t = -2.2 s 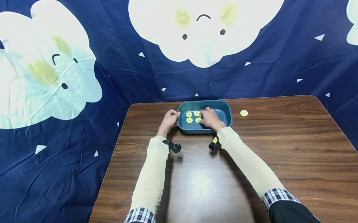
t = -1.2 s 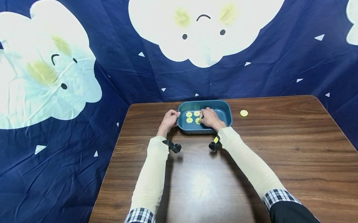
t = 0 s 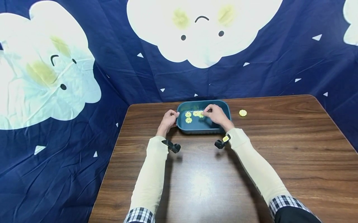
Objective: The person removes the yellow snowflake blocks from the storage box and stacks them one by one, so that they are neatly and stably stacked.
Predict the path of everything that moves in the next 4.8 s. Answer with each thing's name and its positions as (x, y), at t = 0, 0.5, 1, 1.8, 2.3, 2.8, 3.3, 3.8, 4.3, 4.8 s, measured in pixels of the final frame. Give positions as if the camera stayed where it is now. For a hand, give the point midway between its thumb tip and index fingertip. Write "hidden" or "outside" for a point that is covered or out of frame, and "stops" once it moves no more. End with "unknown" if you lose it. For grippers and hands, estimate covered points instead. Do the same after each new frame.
yellow snowflake block: (201, 114) (206, 110) (213, 106) (227, 103) (234, 104) (241, 106) (244, 110) (245, 111) stops
right hand: (199, 113) (204, 109) (212, 105) (226, 103) (234, 104) (239, 106) (244, 110) (245, 111) stops

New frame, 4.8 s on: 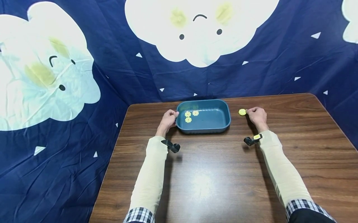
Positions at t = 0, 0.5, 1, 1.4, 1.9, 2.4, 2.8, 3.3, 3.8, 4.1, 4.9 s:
right hand: (245, 111) (245, 112) (246, 110) (247, 110) (244, 104) (234, 102) (225, 102) (213, 103) (202, 108) (197, 111) (192, 113)

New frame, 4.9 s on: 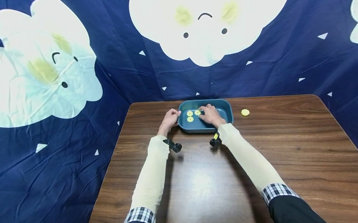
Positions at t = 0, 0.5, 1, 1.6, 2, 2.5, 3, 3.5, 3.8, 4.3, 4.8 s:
yellow snowflake block: (197, 112) (199, 116) (201, 116) (201, 114) (201, 113) (205, 108) (213, 105) (223, 102) (230, 102) (243, 103) (247, 106)
right hand: (194, 113) (194, 115) (197, 117) (198, 115) (197, 113) (201, 108) (210, 103) (220, 101) (228, 101) (241, 102) (246, 105)

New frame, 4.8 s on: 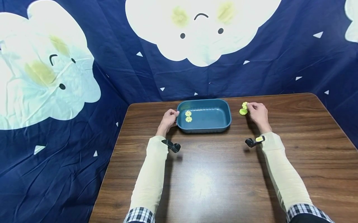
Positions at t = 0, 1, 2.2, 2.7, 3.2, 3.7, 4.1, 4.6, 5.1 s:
right hand: (244, 104) (244, 108) (245, 106) (245, 105) (238, 101) (226, 101) (214, 104) (203, 108) (195, 111)

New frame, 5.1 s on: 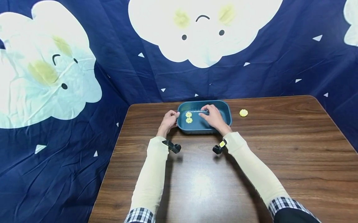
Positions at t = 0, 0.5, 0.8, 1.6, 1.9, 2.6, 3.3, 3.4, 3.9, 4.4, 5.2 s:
yellow snowflake block: (189, 120) (189, 120) (189, 120) (190, 121) (190, 121) (191, 123) (194, 118) (195, 118) (203, 114) (213, 109) (231, 103)
right hand: (196, 112) (190, 116) (187, 118) (185, 120) (186, 121) (189, 122) (192, 117) (193, 117) (202, 113) (212, 108) (231, 103)

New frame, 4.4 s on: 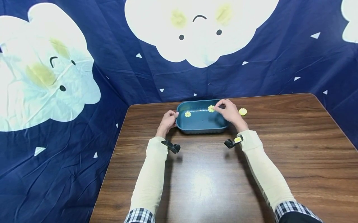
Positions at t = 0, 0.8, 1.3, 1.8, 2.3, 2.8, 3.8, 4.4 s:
yellow snowflake block: (211, 108) (230, 102) (240, 105) (244, 109) stops
right hand: (211, 108) (230, 102) (240, 105) (245, 109) (245, 110) (244, 110) (243, 105) (228, 101)

